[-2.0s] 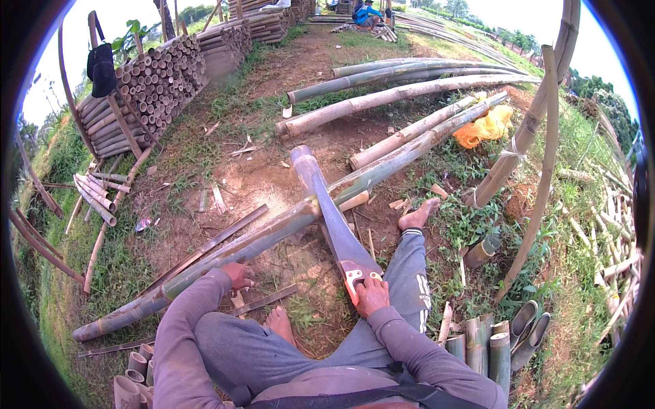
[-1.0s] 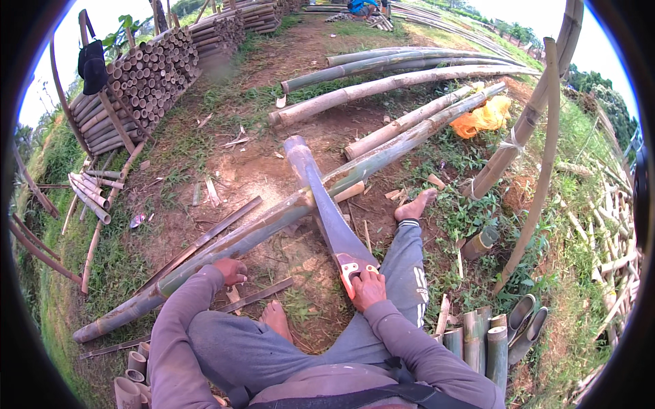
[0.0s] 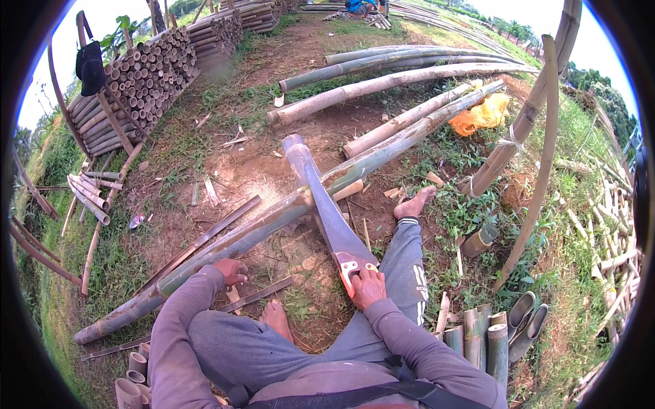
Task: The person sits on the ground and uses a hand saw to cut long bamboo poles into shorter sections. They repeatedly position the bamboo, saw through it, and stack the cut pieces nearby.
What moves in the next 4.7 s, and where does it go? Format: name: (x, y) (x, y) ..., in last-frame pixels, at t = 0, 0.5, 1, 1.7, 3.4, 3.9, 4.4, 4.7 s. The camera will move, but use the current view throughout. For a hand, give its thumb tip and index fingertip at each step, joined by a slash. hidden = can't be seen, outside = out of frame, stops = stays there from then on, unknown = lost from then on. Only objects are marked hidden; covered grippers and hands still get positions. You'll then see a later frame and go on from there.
hand saw with orange handle: (339, 231) (337, 231) (341, 232) (337, 237) (347, 290) stops
left hand: (245, 281)/(245, 273) (243, 281)/(243, 272) (247, 280)/(247, 272) (213, 309)/(226, 300) unknown

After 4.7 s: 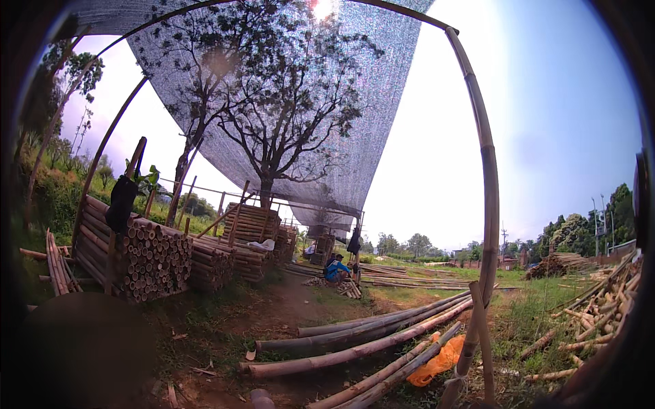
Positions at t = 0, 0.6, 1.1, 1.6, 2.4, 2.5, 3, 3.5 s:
long green bamboo pole: (404, 372) (404, 372) (404, 372) (404, 372) outside outside outside outside

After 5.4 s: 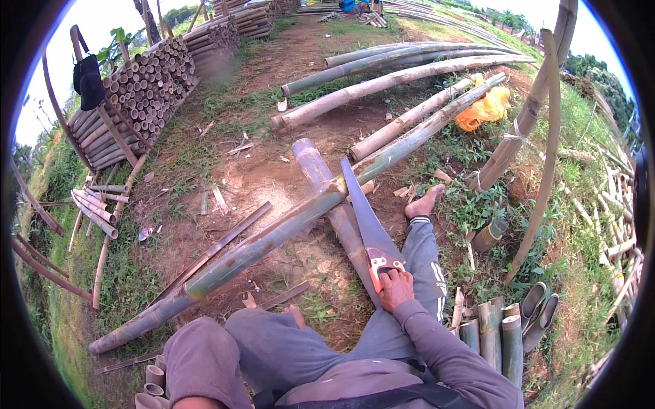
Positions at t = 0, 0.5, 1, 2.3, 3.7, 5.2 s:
hand saw with orange handle: (372, 230) (370, 230) (372, 227) (331, 242) (329, 245) (303, 210)
long green bamboo pole: (316, 207) (316, 207) (316, 207) (300, 223) (300, 221) (309, 216)
right hand: (382, 286)/(383, 280) (382, 286)/(383, 281) (384, 284)/(385, 276) (358, 279)/(365, 261) (358, 281)/(363, 264) (327, 241)/(331, 229)

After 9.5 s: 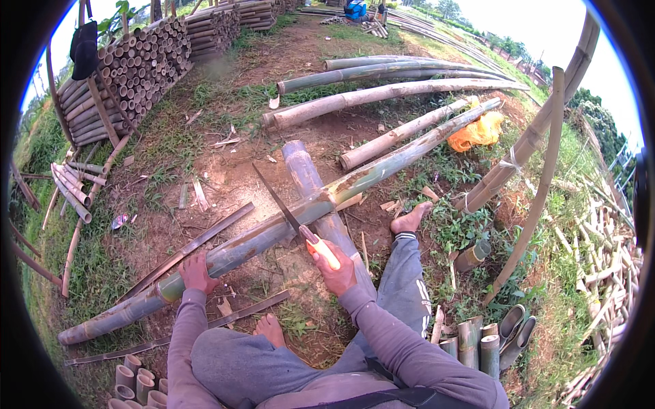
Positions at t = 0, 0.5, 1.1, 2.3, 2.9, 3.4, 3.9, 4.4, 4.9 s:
hand saw with orange handle: (293, 219) (293, 219) (293, 219) (293, 220) (293, 220) (295, 221) (294, 222) (287, 218) (320, 253)
long green bamboo pole: (297, 215) (297, 214) (297, 215) (297, 216) (295, 217) (298, 216) (299, 216) (292, 215) (279, 230)
right hand: (314, 254)/(322, 240) (314, 254)/(321, 240) (313, 255)/(321, 240) (314, 255)/(321, 240) (314, 256)/(321, 240) (315, 256)/(322, 241) (312, 263)/(322, 253) (308, 250)/(314, 248) (348, 294)/(352, 292)

